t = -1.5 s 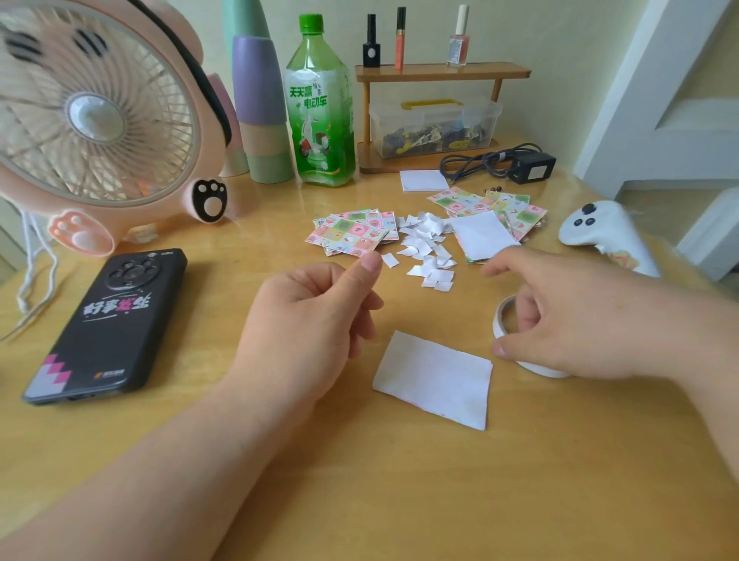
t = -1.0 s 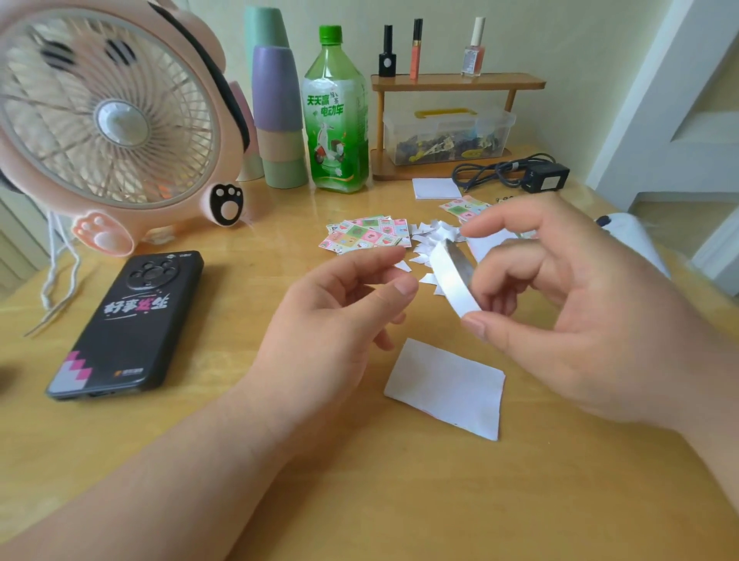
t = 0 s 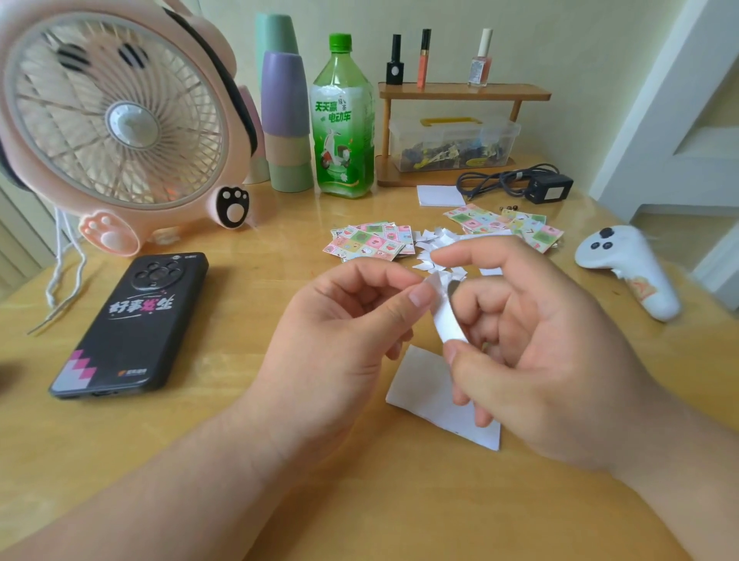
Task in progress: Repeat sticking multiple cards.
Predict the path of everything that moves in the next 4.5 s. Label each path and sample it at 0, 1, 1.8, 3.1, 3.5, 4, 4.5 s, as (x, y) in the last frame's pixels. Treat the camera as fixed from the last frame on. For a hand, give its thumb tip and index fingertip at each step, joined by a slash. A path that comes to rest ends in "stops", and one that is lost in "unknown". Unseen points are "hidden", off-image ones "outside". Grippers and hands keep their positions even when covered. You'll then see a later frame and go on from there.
white double-sided tape roll: (453, 319) (465, 335) hidden (527, 293) (545, 317) hidden hidden
small piece of white tape: hidden hidden (432, 283) (397, 279) (411, 293) (437, 283) (466, 274)
left hand: (433, 297)/(431, 294) (432, 271)/(444, 267) (440, 277)/(428, 270) (410, 297)/(407, 285) (436, 311)/(423, 301) (376, 256)/(441, 290) (346, 257)/(458, 288)
right hand: (449, 346)/(434, 266) (439, 284)/(429, 303) (426, 288)/(424, 315) (512, 289)/(504, 179) (537, 323)/(501, 264) (480, 280)/(496, 296) (451, 290)/(466, 282)

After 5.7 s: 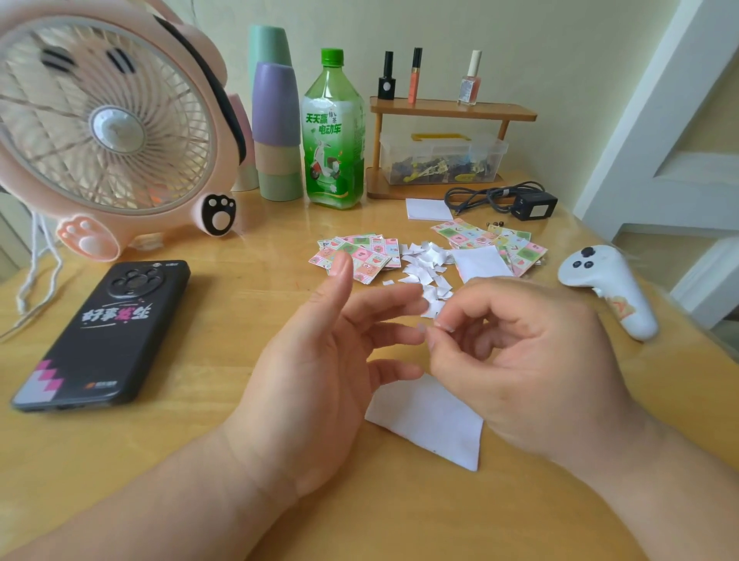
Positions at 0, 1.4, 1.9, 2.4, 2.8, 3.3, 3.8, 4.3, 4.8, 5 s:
card with white back: (425, 418) (425, 418) (425, 418) (425, 418) (425, 418) (425, 418) (432, 422) (444, 341) (463, 339) (483, 323)
left hand: (348, 266)/(419, 300) (405, 373)/(404, 298) (404, 373)/(397, 299) (405, 375)/(403, 304) (380, 325)/(395, 314) (380, 326)/(405, 321) (391, 355)/(413, 329) (395, 349)/(394, 293) (418, 359)/(410, 291) (388, 352)/(419, 296)

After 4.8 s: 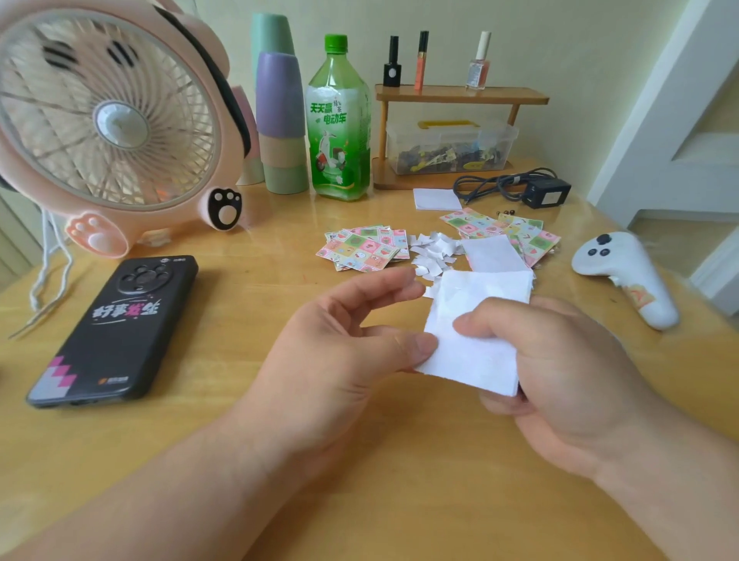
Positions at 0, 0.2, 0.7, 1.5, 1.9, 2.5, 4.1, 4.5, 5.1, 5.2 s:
card with white back: (477, 331) (498, 314) (494, 314) (491, 313) (479, 312) (462, 344) (409, 373) (447, 340) (430, 344) (438, 332)
left hand: (430, 352)/(420, 283) (398, 345)/(429, 288) (440, 346)/(448, 292) (441, 334)/(458, 319) (457, 320)/(451, 329) (427, 321)/(440, 270) (383, 355)/(354, 232) (381, 321)/(413, 325) (374, 319)/(392, 336) (385, 316)/(391, 327)
right hand: (457, 333)/(459, 332) (476, 312)/(495, 326) (469, 316)/(492, 354) (463, 320)/(481, 352) (490, 242)/(471, 369) (435, 346)/(439, 336) (450, 343)/(443, 376) (485, 311)/(442, 325) (447, 326)/(408, 315) (482, 322)/(438, 331)

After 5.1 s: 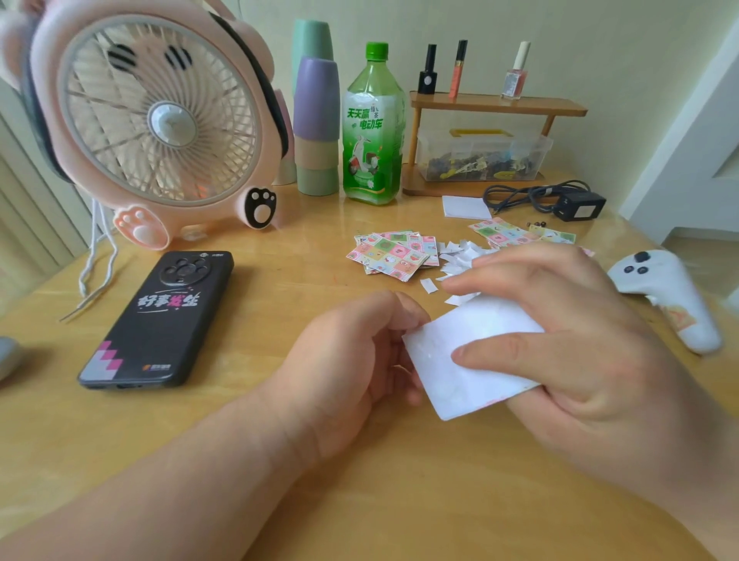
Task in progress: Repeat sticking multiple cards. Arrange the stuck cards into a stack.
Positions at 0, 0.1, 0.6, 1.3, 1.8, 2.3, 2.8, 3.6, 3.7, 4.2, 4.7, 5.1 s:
card with white back: (476, 354) (482, 343) (500, 294) (409, 331) (397, 304) (361, 289) (354, 300) (394, 330) (393, 330) (402, 333) (424, 312) (451, 338)
pink cartoon patterned card: (389, 258) (389, 258) (389, 258) (389, 258) (389, 258) (390, 235) (429, 236) (484, 335) (477, 345) (500, 321) (478, 347) (502, 348)
left hand: (413, 325)/(430, 343) (423, 322)/(429, 334) (410, 265)/(425, 320) (382, 300)/(401, 302) (383, 306)/(399, 280) (358, 273)/(381, 233) (388, 261)/(389, 252) (446, 324)/(444, 301) (452, 325)/(450, 289) (381, 262)/(437, 287) (415, 263)/(434, 287) (444, 303)/(453, 240)
right hand: (484, 336)/(448, 323) (520, 334)/(475, 341) (522, 311)/(482, 279) (458, 381)/(424, 330) (469, 343)/(427, 259) (405, 275)/(406, 251) (434, 234)/(450, 242) (475, 307)/(489, 320) (477, 314)/(481, 285) (511, 303)/(504, 271) (493, 336)/(512, 320) (508, 330)/(496, 296)

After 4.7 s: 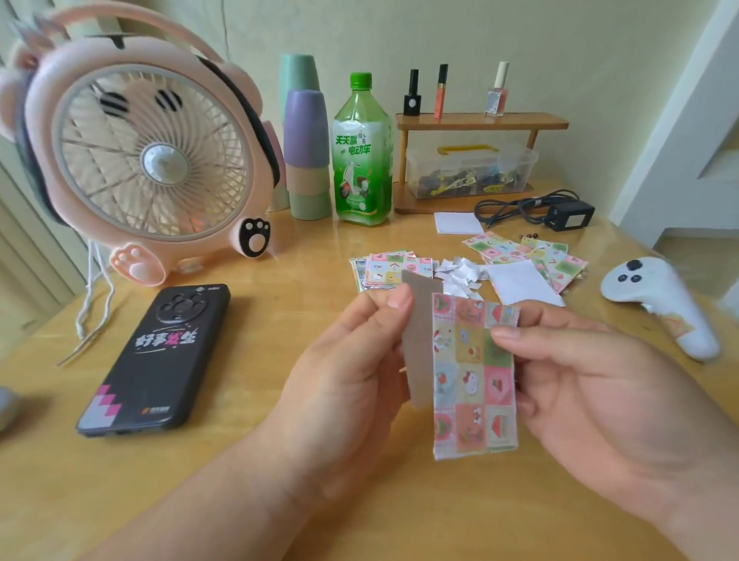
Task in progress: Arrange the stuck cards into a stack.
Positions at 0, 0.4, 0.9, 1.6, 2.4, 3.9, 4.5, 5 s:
card with white back: (420, 339) (448, 369) (444, 388) (449, 397) (451, 401) (459, 420) (459, 419) (484, 431)
pink cartoon patterned card: (475, 376) (500, 376) (496, 377) (493, 381) (504, 384) (506, 387) (511, 391) (514, 390)
left hand: (407, 292)/(429, 312) (437, 335)/(444, 269) (446, 327)/(463, 271) (443, 330)/(465, 277) (450, 330)/(469, 274) (455, 329)/(483, 286) (466, 340)/(482, 274) (469, 344)/(457, 347)
right hand: (489, 364)/(507, 347) (503, 359)/(489, 324) (502, 337)/(481, 332) (503, 332)/(471, 319) (498, 345)/(514, 318) (511, 343)/(519, 321) (492, 342)/(497, 320) (488, 344)/(488, 321)

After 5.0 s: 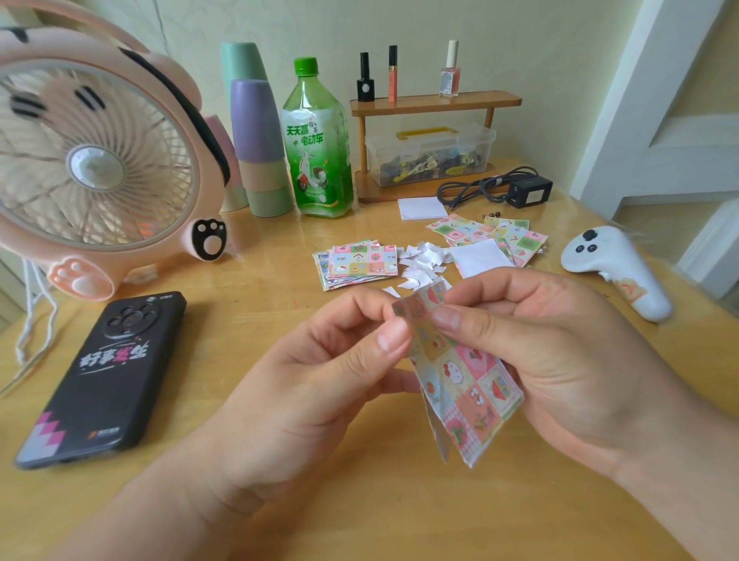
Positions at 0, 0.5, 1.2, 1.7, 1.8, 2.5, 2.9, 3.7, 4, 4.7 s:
card with white back: (435, 416) (423, 407) (421, 403) (437, 414) (441, 415) (443, 413) (433, 403) (403, 380) (383, 404) (438, 300)
pink cartoon patterned card: (458, 372) (459, 371) (459, 364) (467, 370) (467, 371) (463, 368) (463, 369) (401, 370) (374, 349) (438, 300)
left hand: (410, 330)/(407, 334) (407, 322)/(422, 279) (405, 316)/(427, 275) (425, 336)/(419, 288) (425, 335)/(400, 324) (431, 341)/(438, 287) (412, 335)/(443, 291) (404, 302)/(395, 345) (347, 330)/(355, 367) (354, 286)/(379, 346)
right hand: (435, 328)/(436, 305) (440, 327)/(440, 304) (423, 348)/(438, 301) (434, 321)/(446, 305) (432, 322)/(448, 306) (432, 318)/(455, 301) (449, 311)/(464, 297) (457, 343)/(426, 294) (433, 395)/(385, 311) (444, 300)/(447, 319)

